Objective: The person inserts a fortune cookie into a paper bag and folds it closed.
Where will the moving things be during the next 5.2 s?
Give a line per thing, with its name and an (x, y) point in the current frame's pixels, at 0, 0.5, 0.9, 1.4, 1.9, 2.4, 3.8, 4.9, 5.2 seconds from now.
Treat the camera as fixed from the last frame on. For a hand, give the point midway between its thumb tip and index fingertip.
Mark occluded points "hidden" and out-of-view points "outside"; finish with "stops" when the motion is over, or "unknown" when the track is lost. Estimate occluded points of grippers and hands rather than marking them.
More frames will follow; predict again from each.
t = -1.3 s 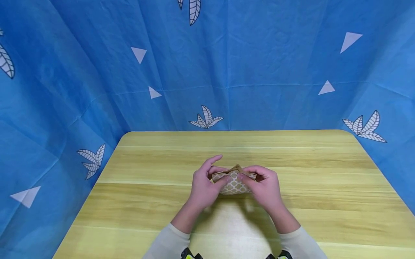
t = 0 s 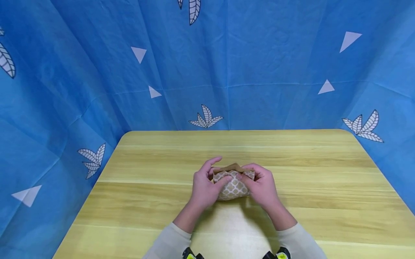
patterned brown paper bag: (233, 184) (233, 186) (233, 183) (234, 186) (233, 188) (233, 187) (236, 190) (233, 192) (233, 194)
right hand: (238, 173) (241, 173) (246, 173) (246, 170) (248, 170) (245, 172) (246, 174) stops

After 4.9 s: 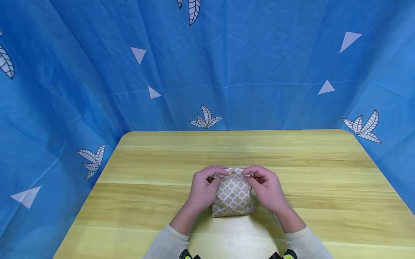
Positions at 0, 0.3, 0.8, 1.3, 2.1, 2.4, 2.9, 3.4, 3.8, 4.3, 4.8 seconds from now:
patterned brown paper bag: (233, 193) (233, 195) (235, 196) (237, 198) (233, 199) (233, 201) (233, 202) (232, 203) (230, 201) stops

